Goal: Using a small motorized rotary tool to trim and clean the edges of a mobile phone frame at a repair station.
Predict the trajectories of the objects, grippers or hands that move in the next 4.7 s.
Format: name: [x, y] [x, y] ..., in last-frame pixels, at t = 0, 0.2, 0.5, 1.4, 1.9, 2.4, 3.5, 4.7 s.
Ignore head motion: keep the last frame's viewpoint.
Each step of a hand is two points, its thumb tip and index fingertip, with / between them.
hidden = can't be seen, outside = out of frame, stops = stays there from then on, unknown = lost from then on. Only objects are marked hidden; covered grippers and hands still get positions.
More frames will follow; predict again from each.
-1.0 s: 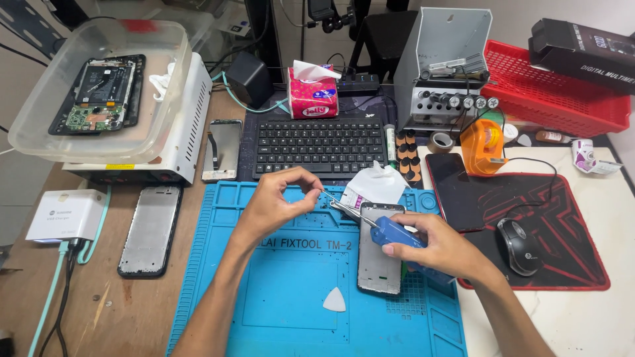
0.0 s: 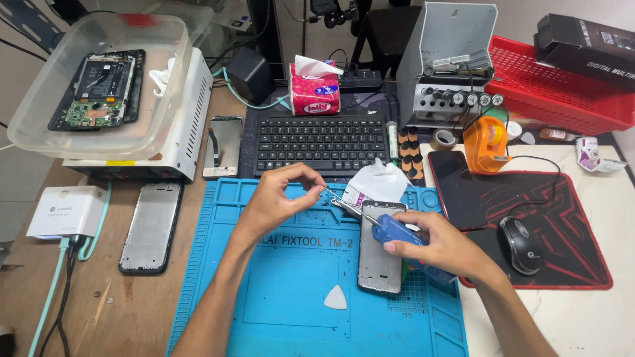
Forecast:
blue rotary tool: [405, 240] [405, 240] [404, 240] [407, 239] [410, 247] [413, 248] [419, 236] [403, 240]
phone frame with silver plate and black rim: [381, 248] [381, 248] [380, 248] [382, 247] [387, 255] [390, 255] [393, 242] [379, 247]
left hand: [322, 190]/[323, 187] [321, 191]/[323, 190] [320, 190]/[322, 191] [326, 201]/[330, 195] [327, 215]/[324, 214] [327, 218]/[319, 216] [322, 199]/[322, 201] [320, 185]/[323, 187]
right hand: [388, 246]/[384, 230] [386, 246]/[382, 230] [386, 246]/[383, 229] [387, 245]/[383, 228] [393, 257]/[386, 237] [397, 263]/[389, 241] [404, 247]/[394, 223] [385, 246]/[382, 229]

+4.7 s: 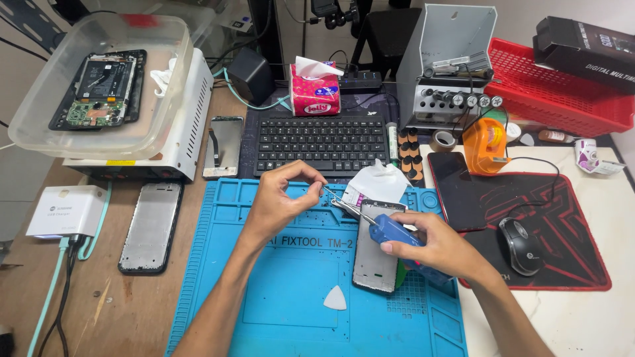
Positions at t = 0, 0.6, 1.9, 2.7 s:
blue rotary tool: [403, 240] [407, 228] [400, 231] [409, 217]
phone frame with silver plate and black rim: [379, 247] [371, 221] [315, 155] [341, 181]
left hand: [321, 185]/[323, 187] [348, 178]/[382, 192] [278, 149]/[311, 132] [319, 165]/[345, 157]
right hand: [386, 246]/[382, 229] [393, 225]/[380, 207] [379, 240]/[383, 209] [387, 224]/[400, 199]

